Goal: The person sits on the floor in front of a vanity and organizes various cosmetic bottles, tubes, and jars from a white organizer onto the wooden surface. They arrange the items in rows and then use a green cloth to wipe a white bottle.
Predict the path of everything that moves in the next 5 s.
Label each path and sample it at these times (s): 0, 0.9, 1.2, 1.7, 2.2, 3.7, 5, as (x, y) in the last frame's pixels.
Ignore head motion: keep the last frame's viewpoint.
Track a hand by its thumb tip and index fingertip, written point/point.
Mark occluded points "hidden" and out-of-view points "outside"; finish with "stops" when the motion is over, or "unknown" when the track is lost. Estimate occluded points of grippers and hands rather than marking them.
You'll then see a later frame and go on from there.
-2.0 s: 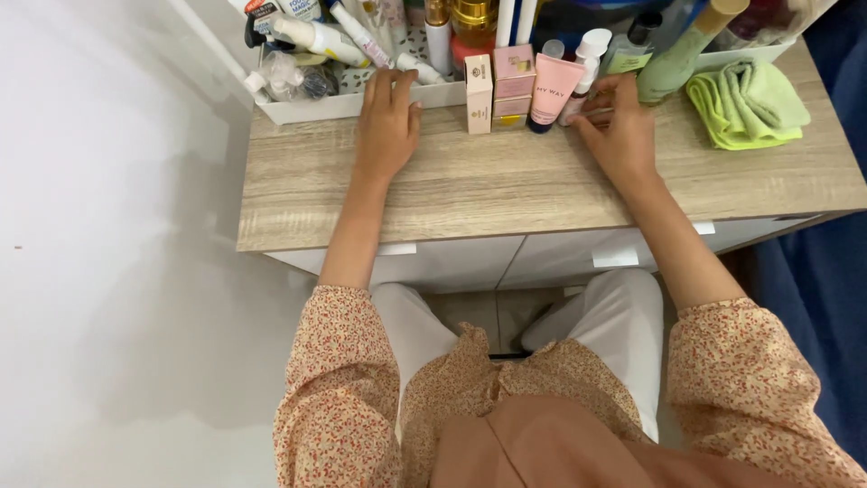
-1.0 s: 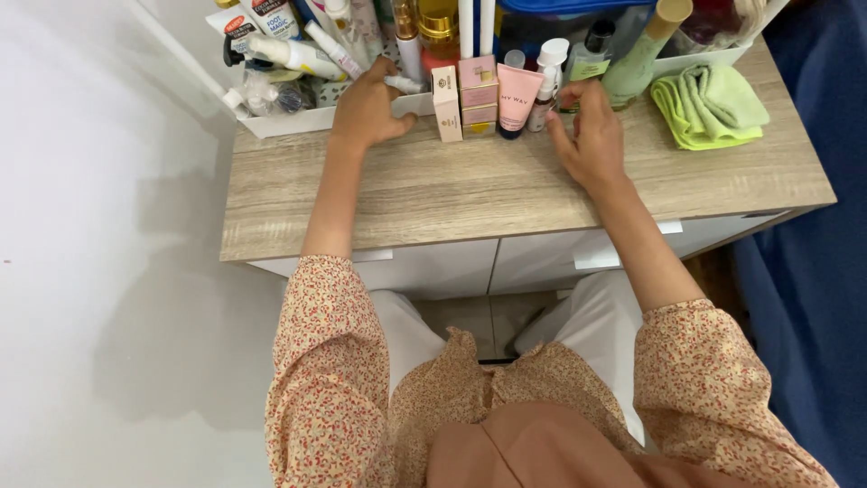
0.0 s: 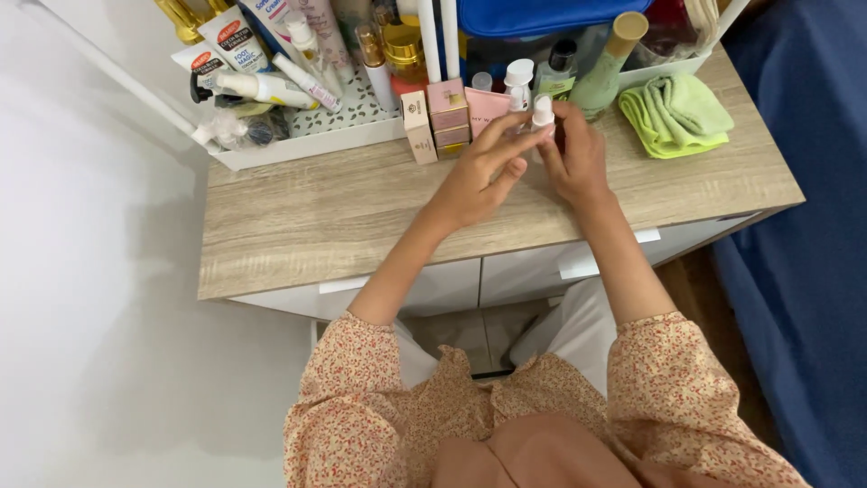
slim white bottle with pink label: (308, 83) (308, 83) (311, 81) (345, 54) (539, 143) (554, 109) (558, 106)
white pump bottle with yellow label: (270, 89) (270, 89) (270, 89) (270, 89) (270, 89) (274, 82) (305, 65)
left hand: (528, 159)/(549, 135) (361, 103)/(329, 86) (359, 104)/(341, 88) (374, 88)/(364, 60) (506, 187)/(534, 178) (356, 95)/(305, 74) (358, 99)/(332, 76)
right hand: (533, 138)/(546, 109) (539, 133)/(556, 109) (538, 134)/(556, 108) (550, 132)/(567, 108) (533, 153)/(541, 141) (551, 126)/(577, 90) (548, 119)/(576, 79)

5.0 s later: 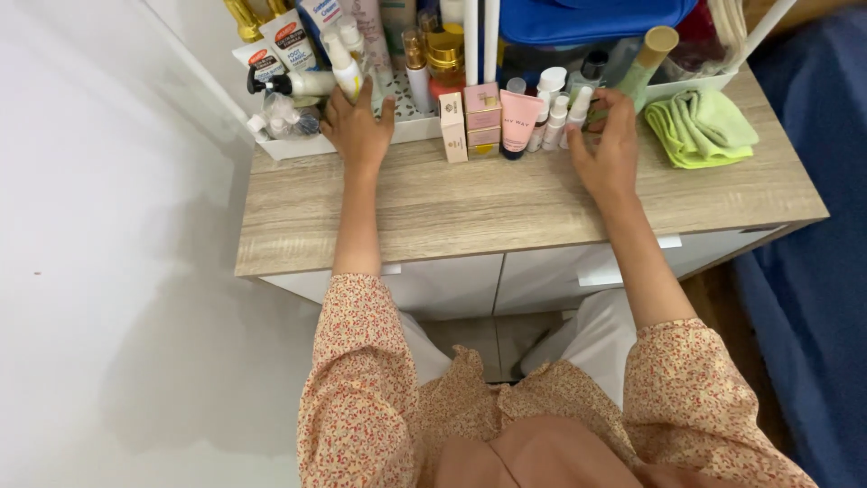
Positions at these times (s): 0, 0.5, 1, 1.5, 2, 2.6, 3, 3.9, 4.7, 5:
white pump bottle with yellow label: (345, 68) (458, 124) (598, 160) (626, 113) (611, 106) stops
frosted bottle with white pump cap: (359, 52) (359, 52) (359, 52) (359, 52) (359, 52) (360, 50) (355, 46) (567, 150) (644, 113) (640, 113)
left hand: (391, 102)/(369, 79) (474, 172)/(489, 149) (544, 237)/(569, 227) (416, 216)/(414, 191) (423, 219)/(416, 195) (399, 90)/(381, 57) (389, 85)/(375, 46) (556, 211)/(572, 174) (469, 189)/(432, 138) (473, 193)/(444, 139)
right hand: (571, 128)/(600, 91) (571, 136)/(594, 105) (586, 180)/(600, 153) (623, 153)/(657, 109) (608, 166)/(620, 144) (590, 169)/(599, 156) (588, 168)/(595, 153) (574, 187)/(585, 156) (629, 156)/(666, 120) (624, 156)/(660, 120)

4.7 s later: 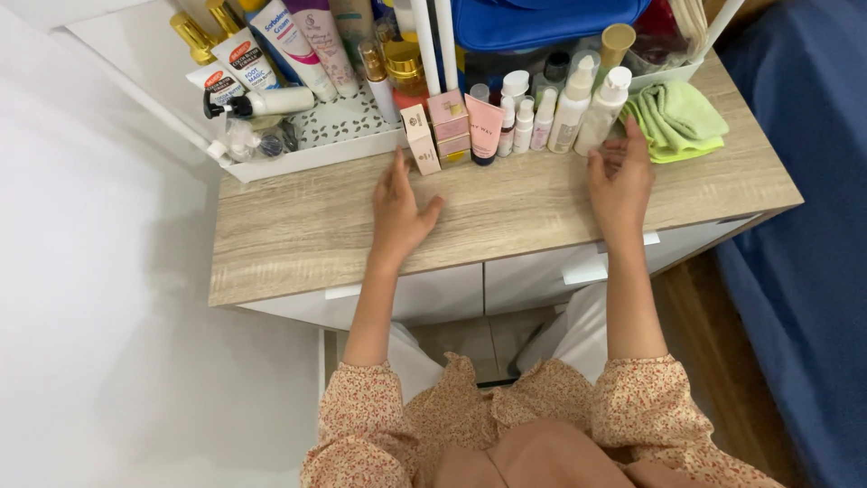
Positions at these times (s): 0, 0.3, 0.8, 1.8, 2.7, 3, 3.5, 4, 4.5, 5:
clear plastic bag of bottles: (257, 138) (257, 138) (257, 138) (257, 138) (261, 94) (280, 92) (461, 189) (516, 187) (661, 144) (653, 93)
left hand: (440, 198)/(397, 150) (444, 202)/(410, 151) (445, 199)/(412, 153) (293, 160)/(227, 143) (258, 101)/(225, 81) (268, 85)/(251, 83) (455, 164)/(437, 163) (500, 186)/(472, 147) (457, 215)/(438, 186) (462, 218)/(445, 191)
right hand: (595, 154)/(628, 116) (590, 155)/(622, 117) (631, 159)/(645, 124) (508, 204)/(510, 190) (511, 200)/(514, 190) (512, 198)/(514, 188) (498, 223)/(511, 178) (529, 204)/(545, 193) (644, 176)/(670, 182) (617, 132)/(653, 117)

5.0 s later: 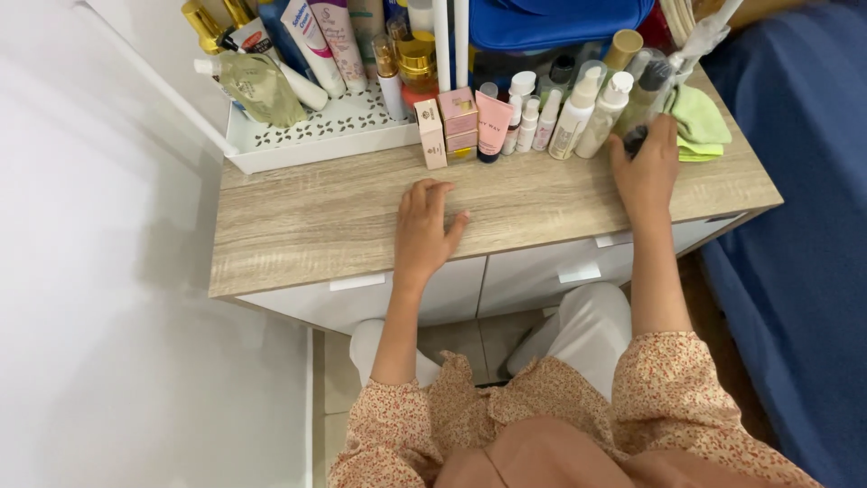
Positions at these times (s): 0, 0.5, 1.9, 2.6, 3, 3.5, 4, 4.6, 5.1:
folded green cloth: (694, 123) (692, 121) (705, 141) stops
olive green spouted refill pouch: (259, 88) (259, 88) (255, 83) (281, 77) (433, 162) (545, 152) (608, 144) (596, 145) (596, 144)
white bottle with black pump: (303, 87) (303, 87) (303, 87) (303, 87) (303, 87) (303, 87) (303, 87) (303, 87) (261, 94)
left hand: (466, 215)/(450, 187) (465, 215)/(449, 187) (274, 93)/(210, 75) (264, 88)/(250, 84) (409, 161)/(401, 165) (492, 191)/(467, 152) (498, 199)/(477, 153) (351, 91)/(337, 74) (296, 107)/(250, 91)
right hand: (613, 138)/(647, 125) (667, 151)/(673, 119) (499, 206)/(499, 194) (501, 205)/(504, 198) (499, 209)/(506, 181) (547, 171)/(563, 175) (606, 163)/(648, 141) (589, 170)/(628, 156) (604, 177)/(640, 158)

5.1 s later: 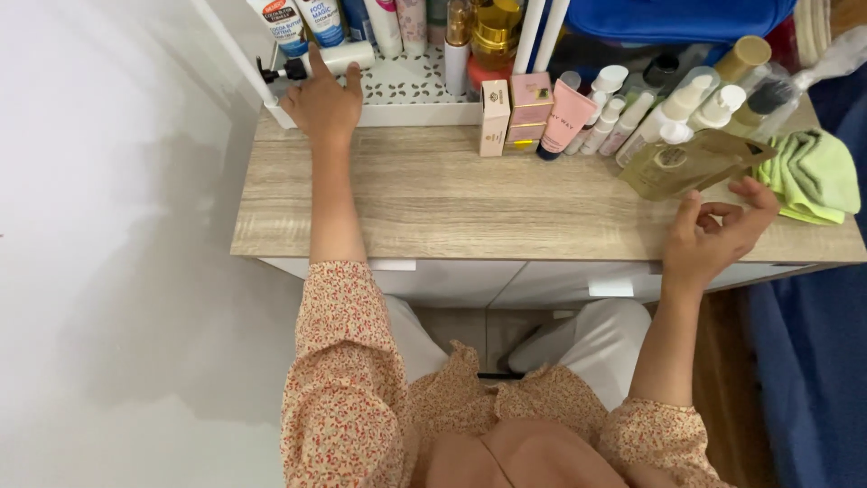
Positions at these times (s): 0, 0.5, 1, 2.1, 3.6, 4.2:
white bottle with black pump: (335, 60) (341, 58) (580, 191) (631, 176) (639, 144) (639, 144)
white bottle with gold cap: (457, 56) (457, 56) (457, 56) (457, 56) (458, 50) (461, 76)
left hand: (356, 69)/(309, 44) (361, 61)/(329, 27) (562, 193)/(569, 165) (578, 176)/(611, 159) (460, 73)/(442, 29) (473, 90)/(447, 62)
right hand: (688, 199)/(739, 186) (694, 201)/(737, 194) (698, 199)/(729, 193) (546, 214)/(563, 216) (553, 212)/(568, 218) (563, 208)/(577, 216)

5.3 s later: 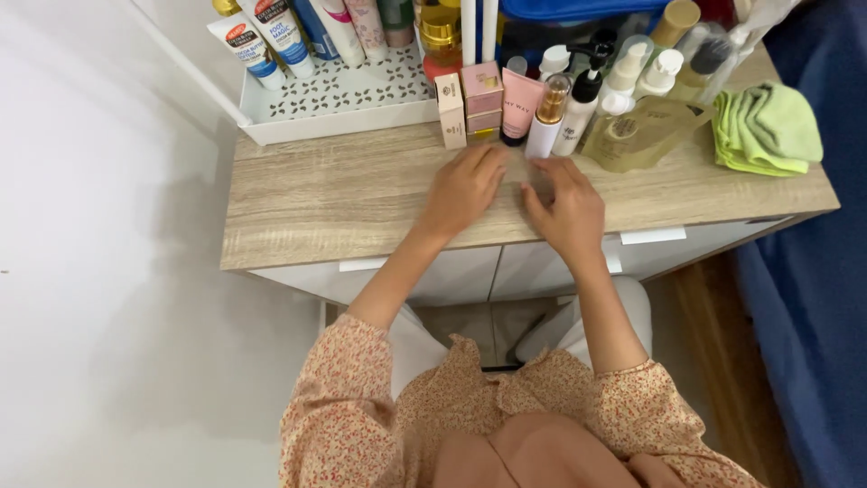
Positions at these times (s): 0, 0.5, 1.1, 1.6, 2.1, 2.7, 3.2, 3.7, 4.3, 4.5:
white bottle with gold cap: hidden (408, 27) (392, 64) (380, 92) (507, 139) (501, 137) (507, 131) stops
pink tube with purple end: (368, 27) (368, 27) (368, 27) (368, 27) (368, 27) (368, 27) (364, 31) outside (360, 55) (448, 124)
left hand: (503, 171)/(505, 154) (383, 192)/(372, 172) (383, 195)/(371, 181) (383, 192)/(372, 180) (381, 192)/(369, 179) (381, 191)/(369, 180) (380, 188)/(367, 177) (382, 183)/(371, 177) (375, 190)/(366, 182) (372, 192)/(362, 183)
right hand: (525, 185)/(535, 163) (427, 171)/(423, 136) (402, 14)/outside (386, 65)/(355, 31) (500, 127)/(492, 101) (494, 109)/(484, 90) (347, 72)/(357, 12) (377, 10)/outside (378, 85)/(383, 55) (450, 151)/(464, 131)

